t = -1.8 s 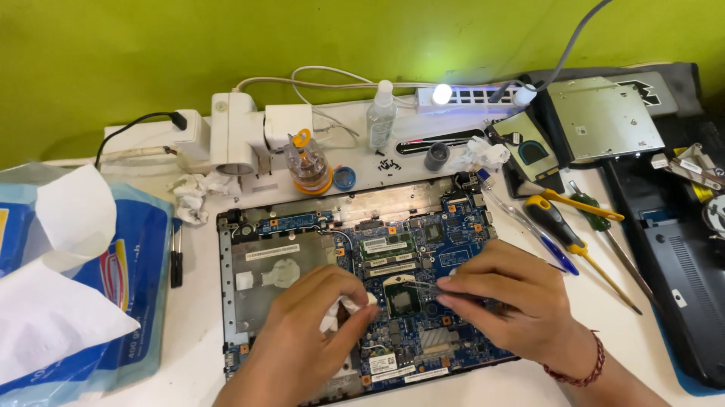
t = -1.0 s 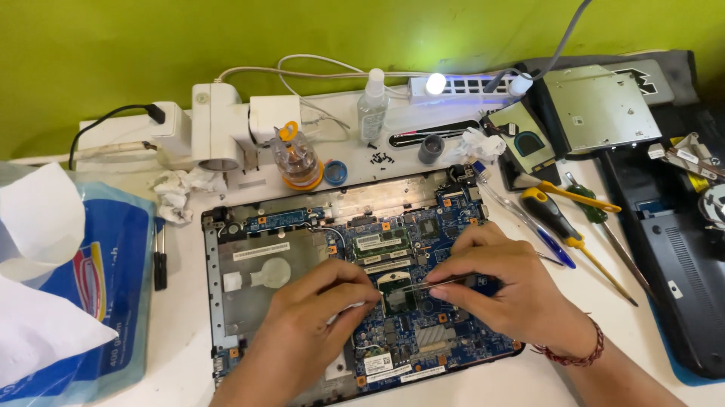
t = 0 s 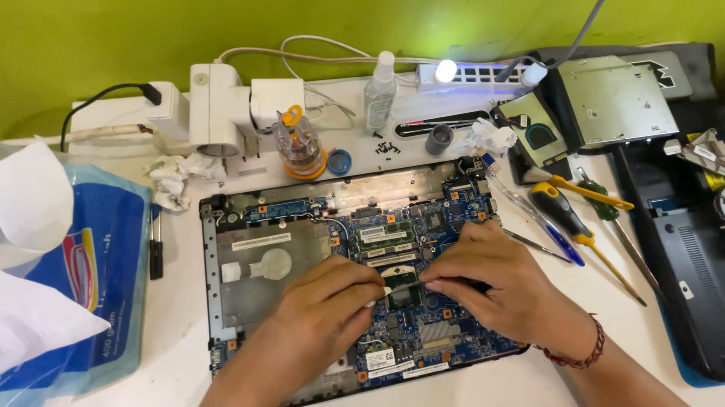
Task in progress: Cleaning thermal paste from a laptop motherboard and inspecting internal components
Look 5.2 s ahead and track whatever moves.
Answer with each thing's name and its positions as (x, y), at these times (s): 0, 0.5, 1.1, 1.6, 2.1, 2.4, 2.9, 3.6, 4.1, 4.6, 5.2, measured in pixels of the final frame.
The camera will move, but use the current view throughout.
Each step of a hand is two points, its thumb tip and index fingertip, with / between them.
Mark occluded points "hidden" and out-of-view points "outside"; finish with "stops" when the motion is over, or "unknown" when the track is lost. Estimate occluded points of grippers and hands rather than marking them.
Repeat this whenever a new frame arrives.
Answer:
crumpled white tissue: (370, 302) (388, 292) stops

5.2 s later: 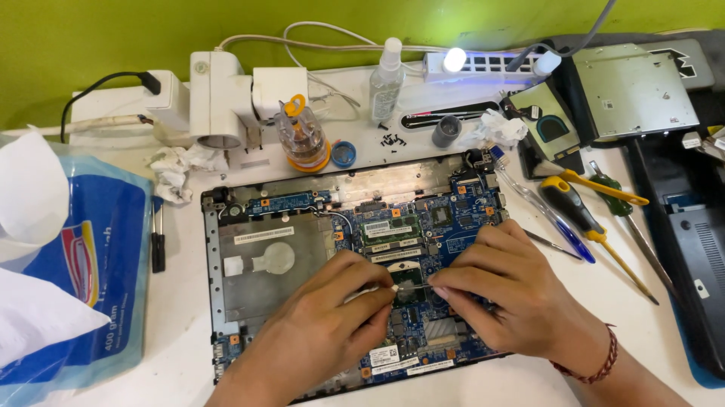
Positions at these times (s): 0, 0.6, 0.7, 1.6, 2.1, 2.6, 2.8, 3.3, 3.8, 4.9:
metal tweezers: (431, 286) (431, 290) (431, 288) (429, 283) (437, 273) (459, 267) (455, 271) (459, 290) (459, 318) (456, 295)
crumpled white tissue: (394, 288) (394, 292) (395, 292) (394, 287) (389, 275) (348, 294) (350, 295) (361, 313) (363, 314) (356, 318)
left hand: (396, 304)/(393, 296) (396, 306)/(396, 295) (398, 307)/(395, 296) (394, 303)/(394, 294) (390, 293)/(390, 284) (371, 282)/(387, 278) (373, 286)/(386, 288) (387, 302)/(395, 307) (395, 309)/(397, 305) (388, 302)/(403, 308)
right hand: (435, 287)/(433, 281) (433, 288)/(433, 285) (434, 288)/(432, 285) (432, 284)/(431, 281) (444, 273)/(444, 271) (459, 275)/(455, 259) (462, 278)/(454, 264) (454, 295)/(462, 287) (421, 343)/(424, 287) (450, 302)/(453, 294)

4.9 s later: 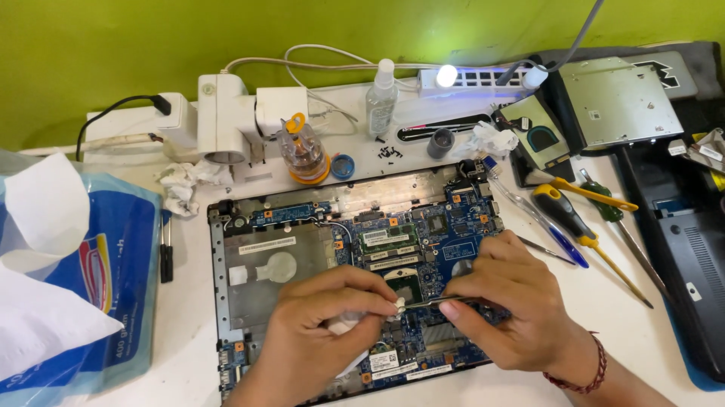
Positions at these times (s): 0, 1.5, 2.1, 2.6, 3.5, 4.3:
left hand: (385, 306)/(399, 311) (397, 316)/(390, 314) (381, 308)/(379, 292) (381, 316)/(384, 309) (396, 321)/(399, 303) (384, 301)/(392, 296)
right hand: (444, 305)/(448, 298) (437, 301)/(436, 288) (451, 298)/(449, 287) (443, 309)/(442, 297) (436, 305)/(434, 296) (442, 297)/(447, 292)

